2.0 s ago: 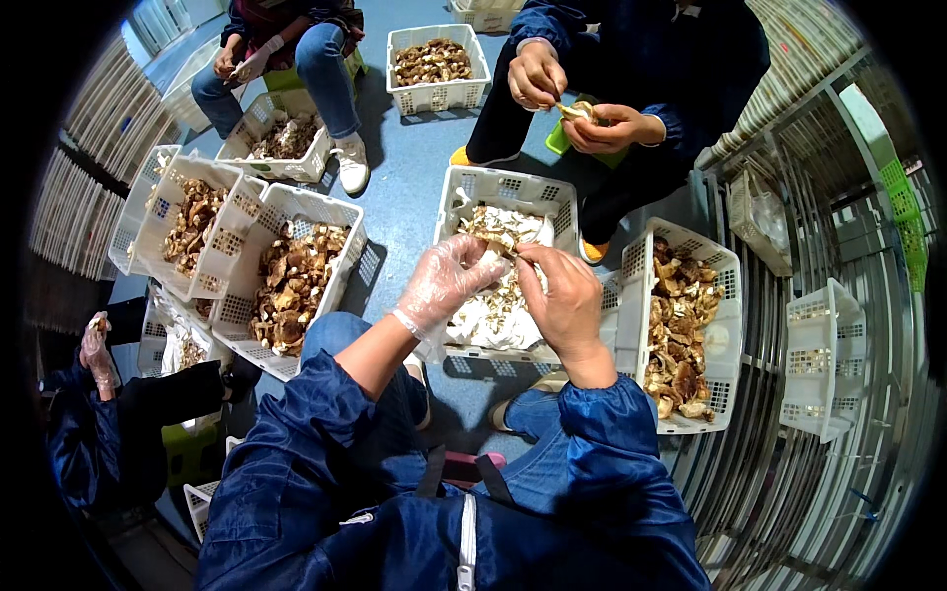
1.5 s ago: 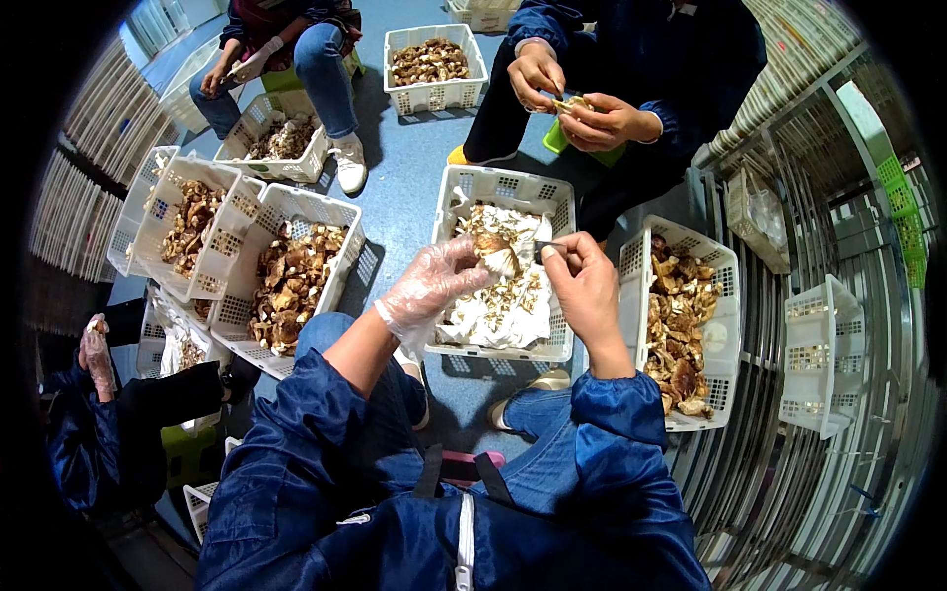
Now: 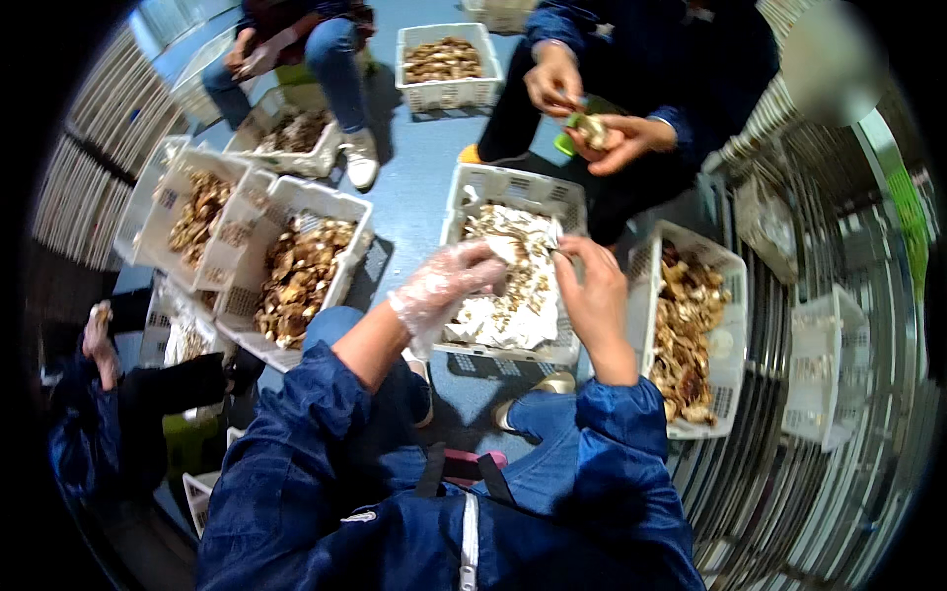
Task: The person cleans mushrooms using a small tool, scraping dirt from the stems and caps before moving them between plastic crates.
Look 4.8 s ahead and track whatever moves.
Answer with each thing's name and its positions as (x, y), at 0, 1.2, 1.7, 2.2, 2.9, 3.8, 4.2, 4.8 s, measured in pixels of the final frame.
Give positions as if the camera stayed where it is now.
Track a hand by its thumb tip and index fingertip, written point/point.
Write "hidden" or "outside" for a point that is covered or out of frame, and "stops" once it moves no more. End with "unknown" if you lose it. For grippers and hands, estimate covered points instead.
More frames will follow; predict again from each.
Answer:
small metal knife: (553, 248) (586, 249) (547, 258) (547, 256) (577, 253) (534, 266) (569, 250) (546, 267)
brown-capped mushroom with white stem: (502, 254) (525, 254) (534, 254) (524, 256) (520, 262) (515, 267) stops
left hand: (510, 272)/(516, 262) (523, 258)/(537, 261) (531, 255)/(541, 255) (533, 270)/(532, 271) (531, 274)/(538, 269) (528, 277)/(534, 281) (526, 303)/(533, 292) (519, 264)/(533, 263)
right hand: (558, 256)/(565, 247) (589, 259)/(595, 254) (554, 272)/(559, 260) (557, 268)/(560, 256) (584, 259)/(591, 256) (545, 277)/(549, 263) (572, 260)/(574, 253) (557, 274)/(563, 261)

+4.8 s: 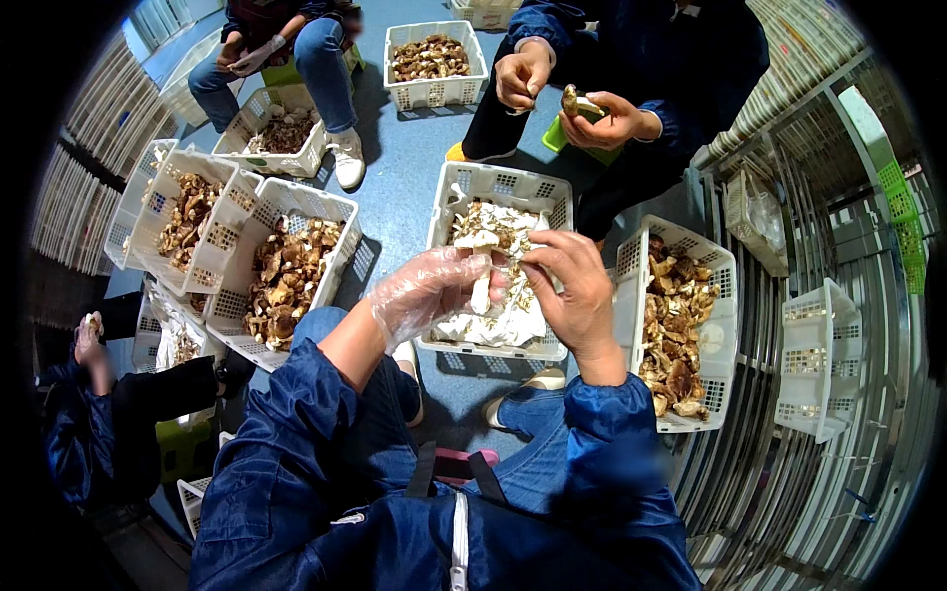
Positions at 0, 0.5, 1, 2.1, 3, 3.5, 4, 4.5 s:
small metal knife: (516, 262) (506, 258) (517, 256) (501, 272) (508, 264) (550, 241) (503, 272) (544, 241)
left hand: (488, 260)/(504, 258) (494, 272)/(497, 271) (489, 285)/(490, 276) (486, 272)/(485, 277) (488, 257)/(492, 274) (485, 276)/(494, 272) (483, 265)/(484, 261) (485, 269)/(494, 251)
right hand: (528, 268)/(533, 255) (517, 273)/(521, 262) (527, 263)/(531, 258) (519, 282)/(519, 269) (523, 274)/(524, 263) (556, 253)/(561, 249) (512, 281)/(515, 271) (548, 253)/(553, 246)

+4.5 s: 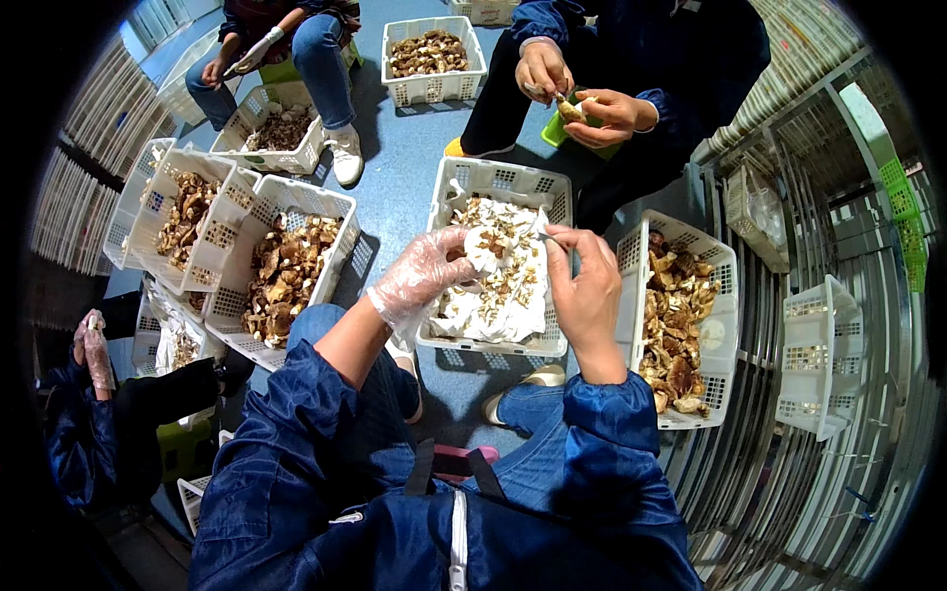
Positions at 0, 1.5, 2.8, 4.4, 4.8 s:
small metal knife: (543, 236) (514, 246) (538, 237) (508, 244) (501, 247)
left hand: (483, 265)/(493, 247) (483, 262)/(479, 240) (485, 266)/(490, 242) (472, 256)/(473, 235) (473, 258)/(471, 233)
right hand: (547, 249)/(552, 241) (523, 254)/(526, 250) (545, 250)/(548, 248) (515, 257)/(524, 254) (507, 259)/(512, 256)

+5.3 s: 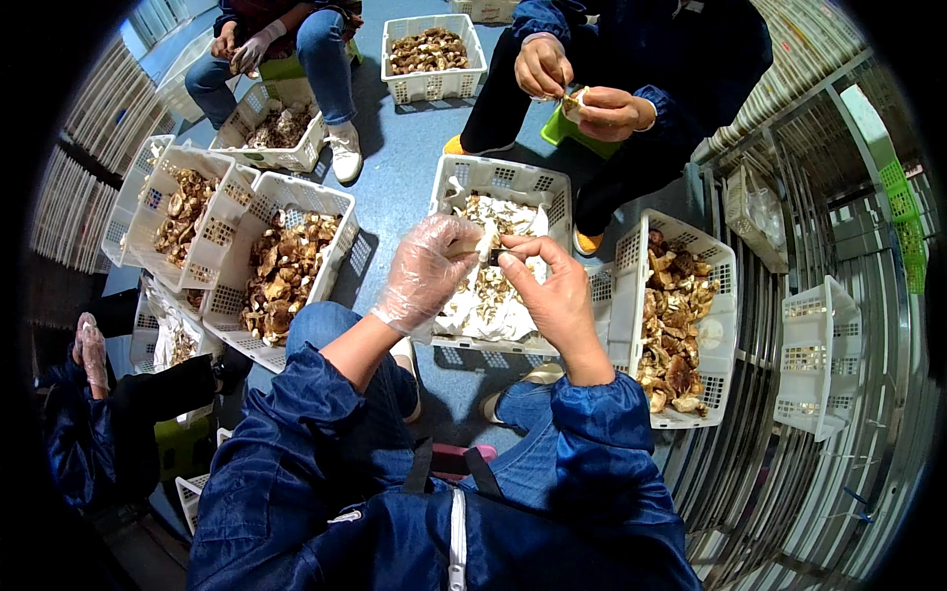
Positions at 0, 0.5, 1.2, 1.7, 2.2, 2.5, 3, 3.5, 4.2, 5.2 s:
small metal knife: (499, 248) (505, 244) (532, 240) (504, 247) (516, 248) (539, 233) (521, 276) (527, 264) (533, 250) (532, 226)
brown-capped mushroom with white stem: (485, 242) (485, 244) (476, 238) (484, 245) (487, 248) (466, 228) (481, 266) (485, 291) (475, 255) (492, 250)
left hand: (472, 258)/(471, 234) (476, 259)/(472, 237) (477, 256)/(473, 231) (468, 257)/(473, 239) (474, 259)/(476, 240) (471, 240)/(480, 222) (476, 282)/(488, 274) (475, 305)/(480, 293) (468, 264)/(477, 245) (481, 264)/(496, 241)
right hand: (506, 259)/(511, 256) (514, 253)/(516, 248) (535, 251)/(543, 246) (509, 257)/(506, 251) (517, 252)/(513, 249) (546, 244)/(554, 240) (531, 284)/(533, 274) (520, 294)/(518, 288) (537, 259)/(545, 254) (537, 233)/(544, 229)

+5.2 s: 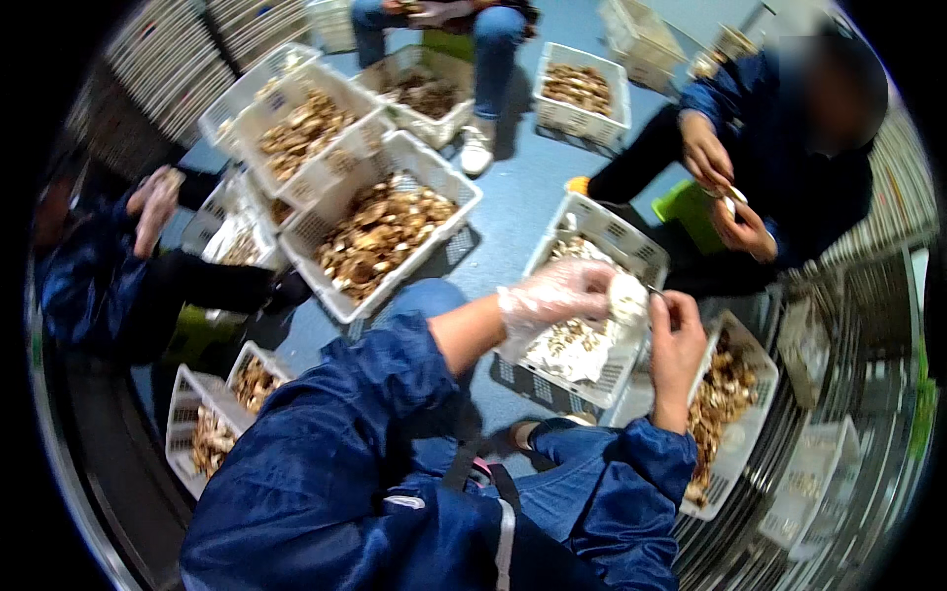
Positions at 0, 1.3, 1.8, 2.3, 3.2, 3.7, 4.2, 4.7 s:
brown-capped mushroom with white stem: (626, 298) (689, 328) (840, 490) hidden hidden hidden hidden hidden
left hand: (616, 306)/(629, 292) (699, 332)/(693, 332) (822, 469)/(833, 488) (739, 373)/(728, 356) (689, 342)/(692, 328) (643, 341)/(651, 327) (624, 334)/(625, 320) (671, 459)/(674, 445)
right hand: (657, 298)/(661, 297) (502, 320)/(503, 310) (543, 293)/(542, 276) (557, 297)/(550, 291) (553, 379)/(549, 360) (591, 391)/(595, 386) (530, 371)/(529, 368) (475, 355)/(472, 333)

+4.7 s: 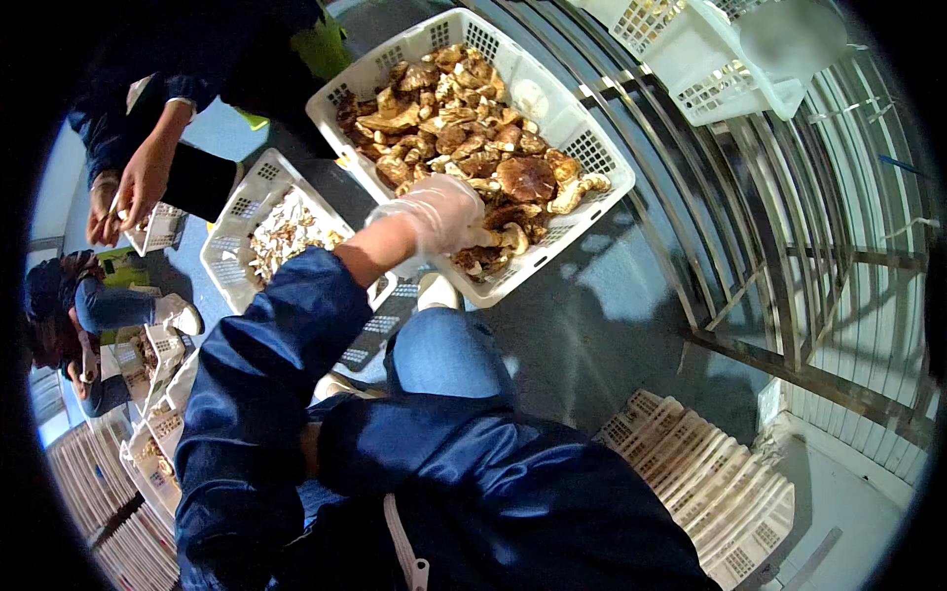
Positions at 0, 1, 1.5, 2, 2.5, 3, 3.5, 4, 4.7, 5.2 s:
slender yellow-brown mushroom: hidden (432, 194) (264, 234) hidden hidden hidden hidden hidden hidden hidden
broad ragged brown mushroom: hidden hidden hidden hidden hidden hidden (432, 188) (315, 250) hidden hidden
left hand: (479, 239)/(466, 222) (406, 213)/(435, 211) (247, 254)/(266, 247) (204, 335)/(207, 326) (471, 235)/(471, 225) (504, 199)/(496, 191) (415, 183)/(436, 170) (305, 229)/(320, 211) (228, 376)/(224, 370) (305, 235)/(310, 221)
right hand: (277, 445)/(266, 435) (325, 474)/(327, 472) (332, 449)/(340, 445) (338, 431)/(334, 421) (263, 440)/(255, 425) (349, 448)/(351, 440) (354, 463)/(358, 454) (344, 480)/(350, 471) (329, 447)/(336, 443) (335, 441)/(337, 433)

